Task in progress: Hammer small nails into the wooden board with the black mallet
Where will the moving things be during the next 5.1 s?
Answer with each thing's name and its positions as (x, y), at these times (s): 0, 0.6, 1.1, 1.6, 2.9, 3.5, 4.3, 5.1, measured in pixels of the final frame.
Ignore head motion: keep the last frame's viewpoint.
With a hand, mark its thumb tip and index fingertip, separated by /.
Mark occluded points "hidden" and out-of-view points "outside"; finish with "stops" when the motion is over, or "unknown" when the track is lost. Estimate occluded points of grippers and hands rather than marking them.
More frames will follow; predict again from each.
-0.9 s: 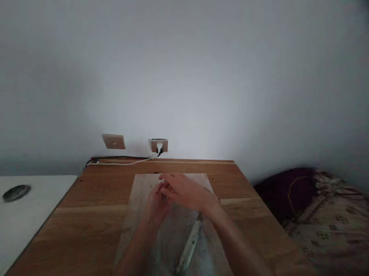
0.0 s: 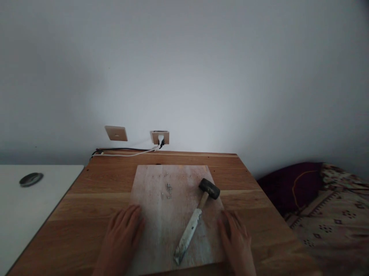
pale wooden board: (175, 207) (127, 202) (142, 205) (170, 219) (170, 211) stops
black mallet with white handle: (198, 211) (198, 211) (198, 211) (195, 220) (212, 221) (223, 222) (218, 217) (210, 201)
small metal nail: hidden hidden hidden hidden (177, 178) (195, 179) stops
left hand: (142, 222)/(144, 211) (81, 225)/(84, 212) (85, 236)/(99, 225) (140, 199)/(147, 192) (174, 181)/(179, 178) (195, 180)/(197, 181) (194, 182)/(196, 181) (192, 181)/(196, 174)
right hand: (221, 221)/(222, 212) (177, 218)/(176, 205) (189, 218)/(188, 208) (195, 228)/(193, 214) (209, 230)/(209, 216) (217, 223)/(212, 220) (214, 220)/(210, 215) (206, 206)/(204, 200)

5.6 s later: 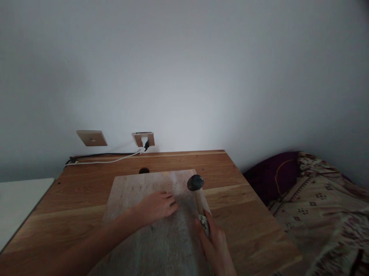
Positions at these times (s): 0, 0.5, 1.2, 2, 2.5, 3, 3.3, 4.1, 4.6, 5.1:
black mallet with white handle: (201, 214) (202, 216) (201, 216) (186, 210) (191, 222) (191, 222) (191, 223) (191, 223) (189, 219) (182, 206)
small metal nail: hidden hidden hidden hidden (166, 197) (171, 182) (172, 183) (171, 182) (170, 180) (164, 183)
left hand: (170, 207)/(173, 212) (177, 182)/(179, 182) (175, 184)/(179, 184) (150, 212)/(151, 210) (158, 208)/(162, 207) (165, 184)/(171, 183) (167, 188)/(173, 187) (164, 185)/(171, 183) (165, 184)/(172, 179) (161, 186)/(163, 181)
right hand: (197, 217)/(195, 210) (199, 220)/(196, 212) (198, 220)/(195, 211) (185, 217)/(183, 206) (189, 231)/(191, 219) (189, 231)/(191, 220) (191, 230)/(191, 219) (190, 232)/(191, 220) (188, 225)/(189, 214) (178, 213)/(177, 203)

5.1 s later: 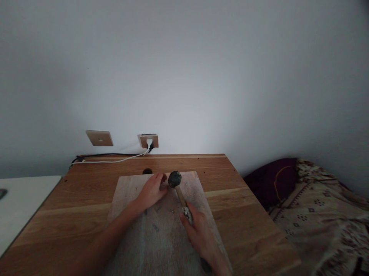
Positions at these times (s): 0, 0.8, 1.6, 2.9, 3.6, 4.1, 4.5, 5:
black mallet with white handle: (185, 206) (199, 213) (186, 214) (177, 207) (194, 226) (195, 225) (195, 225) (192, 226)
left hand: (164, 187)/(167, 182) (165, 185)/(170, 184) (161, 185)/(166, 185) (159, 188)/(164, 176) (172, 213)/(175, 216) (169, 219)/(171, 227) (154, 186)/(159, 185) (155, 187)/(160, 187)
right hand: (182, 212)/(180, 203) (195, 218)/(194, 210) (183, 218)/(181, 210) (174, 213)/(175, 203) (191, 231)/(191, 219) (191, 232)/(192, 220) (192, 231)/(194, 221) (187, 231)/(189, 221)

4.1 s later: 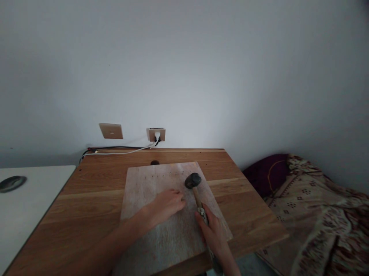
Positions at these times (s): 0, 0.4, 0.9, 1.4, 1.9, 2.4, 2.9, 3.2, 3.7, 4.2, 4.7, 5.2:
black mallet with white handle: (200, 207) (200, 207) (198, 208) (178, 195) (177, 194) (189, 194) (187, 196) (183, 196) (181, 197) (177, 196) (171, 197) (177, 196)
small metal nail: hidden hidden hidden hidden hidden hidden (166, 175) (159, 172) (160, 174) (160, 173) (157, 175) hidden
left hand: (178, 202)/(179, 209) (162, 174)/(166, 174) (163, 176)/(167, 176) (161, 176)/(166, 170) (160, 177)/(166, 167) (166, 196)/(169, 197) (159, 184)/(166, 183) (156, 175)/(159, 175) (155, 177)/(160, 177) (157, 176)/(161, 174) (154, 178)/(161, 169) (153, 200)/(158, 197)
right hand: (198, 211)/(197, 204) (199, 210)/(198, 205) (194, 211)/(194, 204) (175, 198)/(175, 192) (175, 198)/(174, 192) (184, 196)/(184, 194) (182, 199)/(182, 195) (180, 199)/(180, 195) (177, 200)/(178, 195) (173, 199)/(173, 193) (168, 200)/(168, 193) (172, 200)/(173, 194)

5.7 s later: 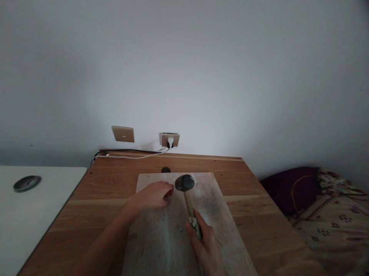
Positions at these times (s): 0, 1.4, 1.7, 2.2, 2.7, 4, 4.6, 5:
black mallet with white handle: (191, 215) (193, 228) (189, 212) (183, 209) (181, 208) (198, 219) (192, 225) (191, 225)
small metal nail: (172, 189) (164, 184) (164, 184) (164, 183) (162, 184) (165, 186) stops
left hand: (164, 200)/(168, 198) (162, 187)/(166, 186) (162, 186)/(165, 185) (163, 187)/(166, 179) (161, 188)/(165, 176) (166, 249)/(167, 255) (155, 186)/(158, 185) (155, 187)/(158, 185)
right hand: (187, 221)/(186, 212) (189, 234)/(188, 228) (189, 234)/(187, 228) (182, 216)/(178, 213) (175, 211)/(173, 207) (195, 223)/(191, 218) (189, 229)/(185, 221) (188, 229)/(183, 221)

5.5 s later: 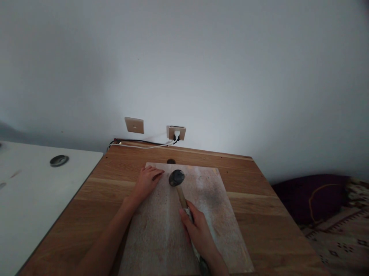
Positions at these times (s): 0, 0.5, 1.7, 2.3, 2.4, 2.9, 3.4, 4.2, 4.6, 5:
pale wooden board: (183, 210) (183, 210) (189, 206) (237, 203) (238, 203) (239, 203) (237, 202) (236, 204) (206, 202) (188, 200)
black mallet with white handle: (186, 208) (173, 195) (265, 212) stops
small metal nail: (162, 174) (161, 174) (223, 174) (223, 174) (223, 174) (223, 174) (223, 174) (223, 174) hidden hidden
left hand: (161, 175)/(164, 173) (158, 176)/(161, 165) (148, 212)/(153, 202) (214, 222)/(219, 216) (215, 223)/(220, 216) (217, 225)/(221, 217) (217, 225)/(221, 218) (202, 229)/(210, 214) (173, 215)/(174, 208) (156, 192)/(152, 198)
right hand: (180, 207)/(177, 203) (167, 196)/(166, 194) (227, 233)/(223, 218) (284, 226)/(283, 217) (288, 228)/(289, 221) (296, 231)/(295, 226) (293, 230)/(292, 225) (281, 237)/(281, 227) (253, 238)/(251, 224) (236, 233)/(233, 221)

